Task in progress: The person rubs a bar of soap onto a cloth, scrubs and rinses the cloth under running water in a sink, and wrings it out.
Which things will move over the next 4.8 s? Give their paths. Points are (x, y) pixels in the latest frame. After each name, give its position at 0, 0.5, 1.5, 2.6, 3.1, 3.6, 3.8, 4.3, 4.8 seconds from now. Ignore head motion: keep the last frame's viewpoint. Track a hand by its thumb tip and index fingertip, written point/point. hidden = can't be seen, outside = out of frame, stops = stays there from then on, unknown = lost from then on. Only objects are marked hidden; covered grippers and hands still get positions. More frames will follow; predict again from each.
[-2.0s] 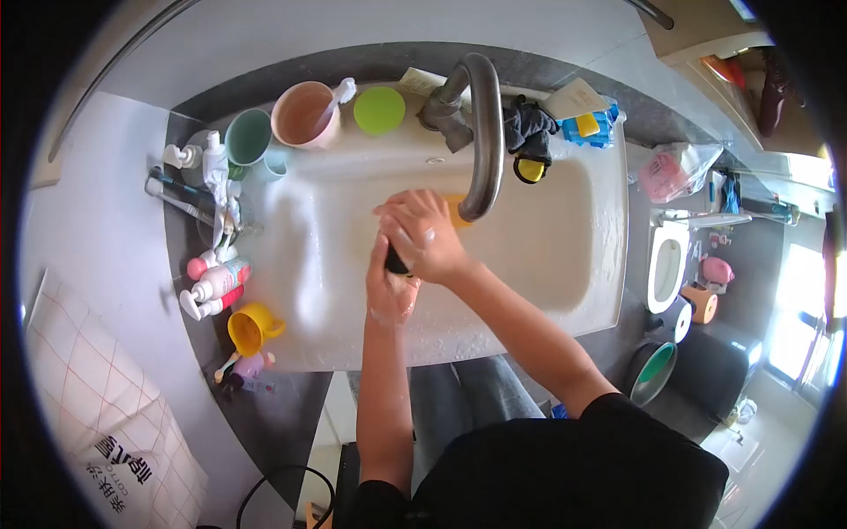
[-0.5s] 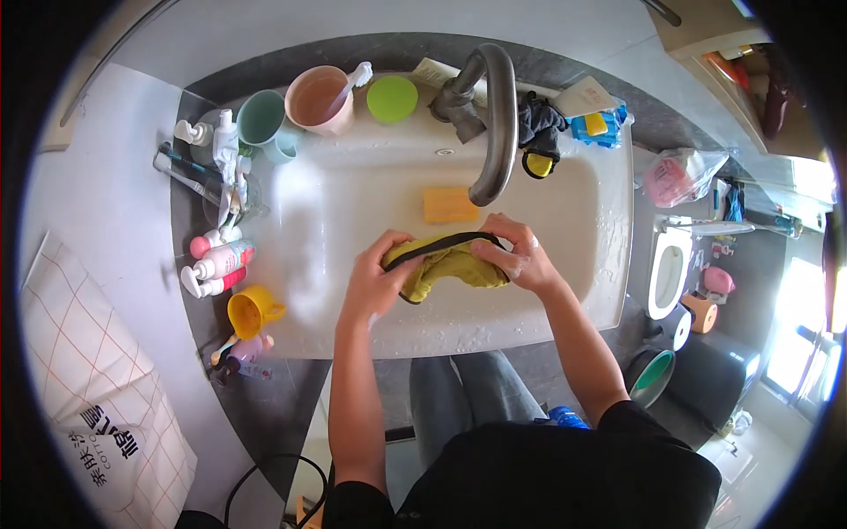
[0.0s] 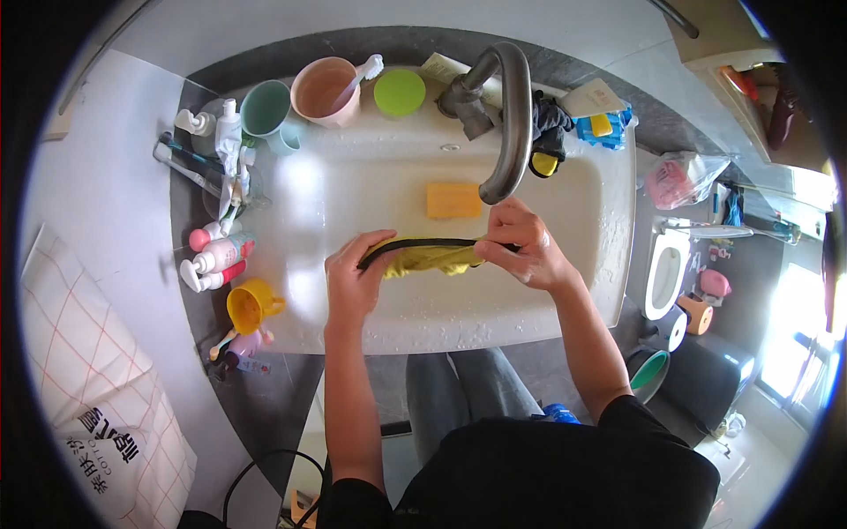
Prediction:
yellow and dark gray cloth: (431, 257) (422, 268) (424, 246) (382, 242) (383, 245) (406, 220) (411, 225) (410, 215) (397, 239)
orange bar of soap: (454, 201) (454, 201) (454, 201) (456, 216) (490, 229) (402, 278) (416, 236) (421, 231) (435, 203)
left hand: (392, 250)/(391, 236) (395, 259)/(384, 254) (407, 239)/(422, 217) (348, 250)/(355, 228) (370, 223)/(388, 193) (399, 246)/(413, 213) (383, 238)/(408, 206) (385, 238)/(413, 210) (375, 248)/(402, 208)
right hand: (480, 253)/(484, 247) (478, 262)/(482, 250) (423, 318)/(407, 299) (455, 236)/(469, 202) (487, 242)/(490, 208) (421, 285)/(428, 239) (421, 272)/(437, 227) (428, 265)/(446, 225) (432, 250)/(453, 198)

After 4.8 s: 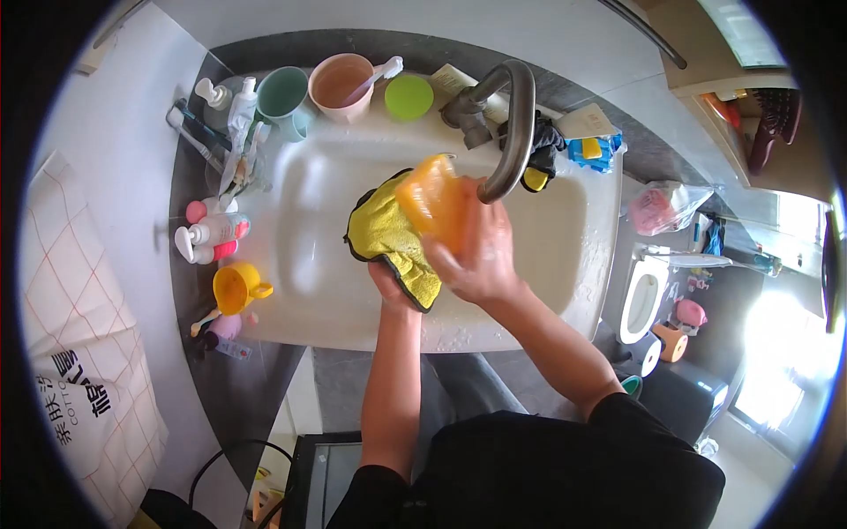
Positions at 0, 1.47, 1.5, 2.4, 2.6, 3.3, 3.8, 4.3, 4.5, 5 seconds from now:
yellow and dark gray cloth: (389, 235) (396, 233) (396, 233) (421, 232) (420, 235) (414, 234) (398, 220) (427, 258) (384, 214) (404, 235)
orange bar of soap: (433, 201) (414, 239) (415, 239) (452, 236) (481, 238) (428, 203) stops
left hand: (368, 242)/(397, 207) (371, 235)/(418, 203) (371, 236)/(418, 203) (402, 227)/(431, 209) (394, 223)/(428, 203) (389, 227)/(427, 205) (358, 263)/(366, 223) (366, 251)/(395, 221) (361, 253)/(393, 222) (362, 260)/(382, 235)
right hand: (425, 245)/(450, 198) (415, 280)/(418, 209) (415, 280)/(419, 211) (436, 258)/(465, 209) (458, 253)/(494, 213) (455, 282)/(435, 249) (369, 266)/(369, 221) (363, 248)/(371, 207) (361, 274)/(360, 232) (364, 263)/(366, 227)

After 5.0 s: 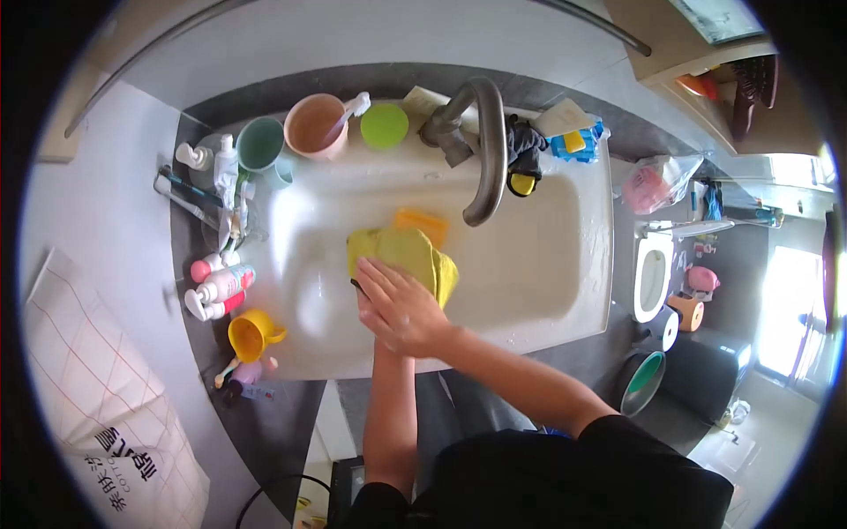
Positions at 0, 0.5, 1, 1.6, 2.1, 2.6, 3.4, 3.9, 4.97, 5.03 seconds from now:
yellow and dark gray cloth: (404, 261) (432, 294) (369, 250) (374, 252) (448, 265) (430, 278) (420, 271) (428, 268) (411, 265) (427, 255)
left hand: (368, 289)/(383, 262) (374, 288)/(398, 258) (365, 273)/(391, 241) (352, 267)/(376, 240) (387, 275)/(387, 258) (364, 269)/(418, 223) (399, 243)/(408, 243) (377, 250)/(381, 247) (405, 243)/(415, 245) (411, 245)/(416, 250)
right hand: (369, 295)/(365, 260) (360, 285)/(363, 246) (355, 318)/(343, 282) (437, 310)/(434, 278) (494, 233)/(477, 212) (501, 328)/(478, 323) (420, 314)/(439, 309) (463, 281)/(459, 259) (402, 265)/(403, 259) (406, 245)/(408, 239)

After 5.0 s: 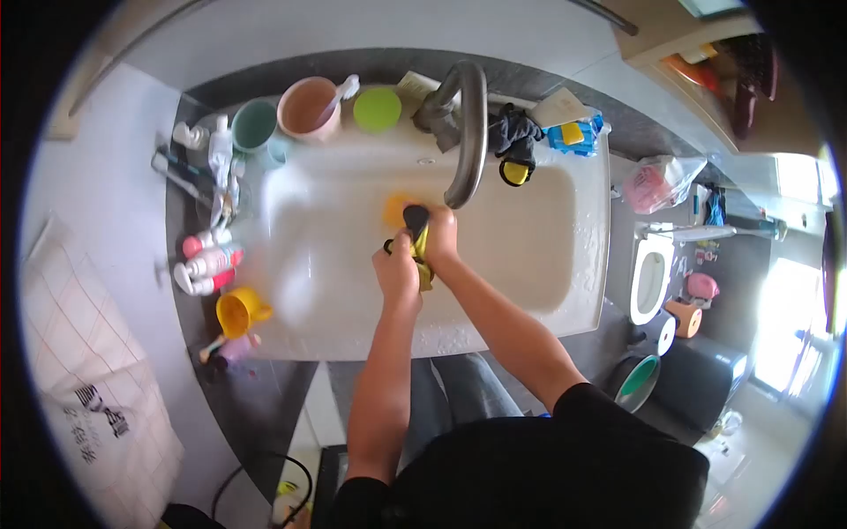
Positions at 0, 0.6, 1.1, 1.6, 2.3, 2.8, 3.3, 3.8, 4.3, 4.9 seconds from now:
yellow and dark gray cloth: (417, 241) (393, 244) (396, 238) (402, 255) (421, 241) (433, 220) (430, 224) (421, 220) (419, 218) (413, 204)
metal faucet handle: hidden (477, 128) (477, 128) (498, 131) (501, 139) (498, 154) (490, 137) stops
left hand: (401, 230)/(406, 235) (404, 232)/(398, 233) (389, 218)/(408, 211) (397, 222)/(396, 220) (393, 212)/(420, 203) (423, 210)/(434, 198) (405, 187)/(436, 186) (416, 191)/(417, 193) (412, 182)/(415, 175) (399, 185)/(419, 176)
right hand: (395, 230)/(398, 224) (386, 256)/(389, 262) (412, 216)/(409, 228) (486, 135)/(496, 105) (481, 137)/(482, 133) (481, 145)/(479, 138) (454, 204)/(464, 178) (419, 175)/(422, 181) (424, 172)/(421, 172) (407, 180)/(406, 167)

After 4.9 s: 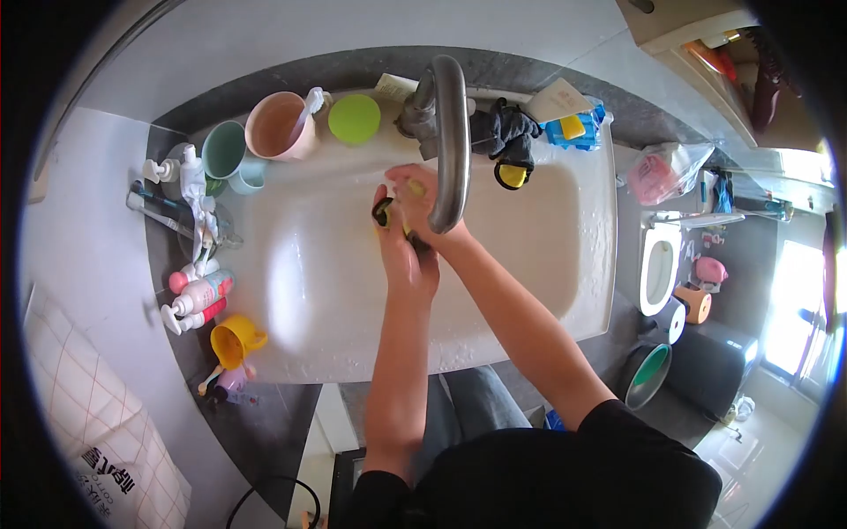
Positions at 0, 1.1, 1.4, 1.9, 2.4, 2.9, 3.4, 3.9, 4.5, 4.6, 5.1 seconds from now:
yellow and dark gray cloth: (401, 218) (399, 218) (411, 214) (397, 232) (399, 219) (417, 200) (417, 197) (409, 208) (404, 212) (404, 211) (413, 228)
left hand: (384, 200)/(406, 187) (400, 226)/(407, 204) (386, 203)/(403, 191) (381, 214)/(401, 209) (387, 189)/(407, 184) (388, 187)/(398, 179) (402, 183)/(412, 175) (404, 220)/(395, 194) (390, 216)/(401, 198) (387, 213)/(399, 199) (396, 227)/(413, 225)
right hand: (393, 193)/(392, 178) (410, 206)/(406, 188) (405, 228)/(408, 202) (386, 216)/(396, 216) (405, 188)/(394, 189) (431, 180)/(413, 178) (414, 192)/(409, 196) (474, 159)/(479, 136) (473, 148)/(473, 149) (474, 151)/(474, 148) (395, 232)/(408, 205)

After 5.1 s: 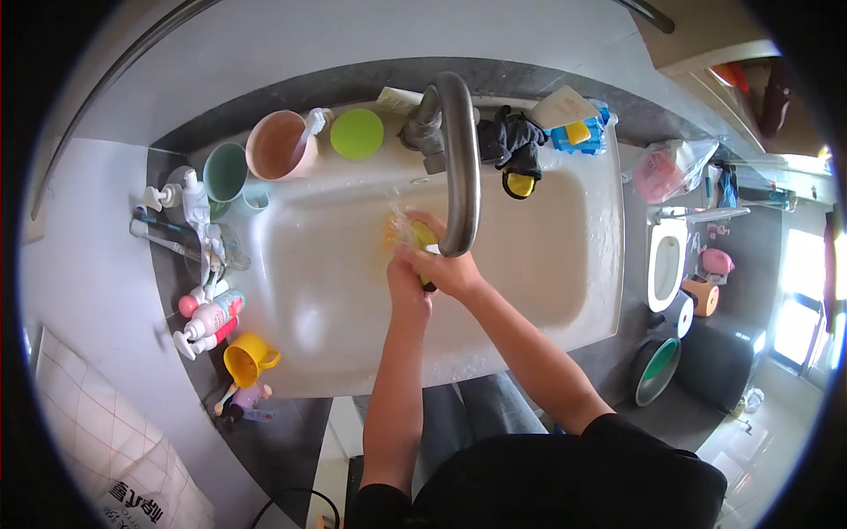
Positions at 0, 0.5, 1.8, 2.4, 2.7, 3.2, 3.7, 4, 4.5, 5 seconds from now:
yellow and dark gray cloth: (421, 241) (413, 242) (403, 257) (429, 267) (408, 257) (416, 233) (425, 255) (418, 264) (406, 250) (420, 256)
left hand: (404, 240)/(421, 237) (388, 231)/(402, 235) (401, 238)/(411, 241) (403, 244)/(407, 226) (413, 245)/(408, 244) (422, 231)/(413, 222) (399, 229)/(422, 230) (393, 236)/(413, 229) (398, 233)/(431, 222) (383, 239)/(415, 227)
right hand: (403, 247)/(415, 219) (406, 225)/(411, 225) (398, 227)/(400, 240) (452, 211)/(410, 229) (422, 224)/(408, 237) (440, 220)/(433, 227) (423, 230)/(408, 227) (419, 236)/(408, 229) (395, 249)/(405, 237) (457, 184)/(456, 185)

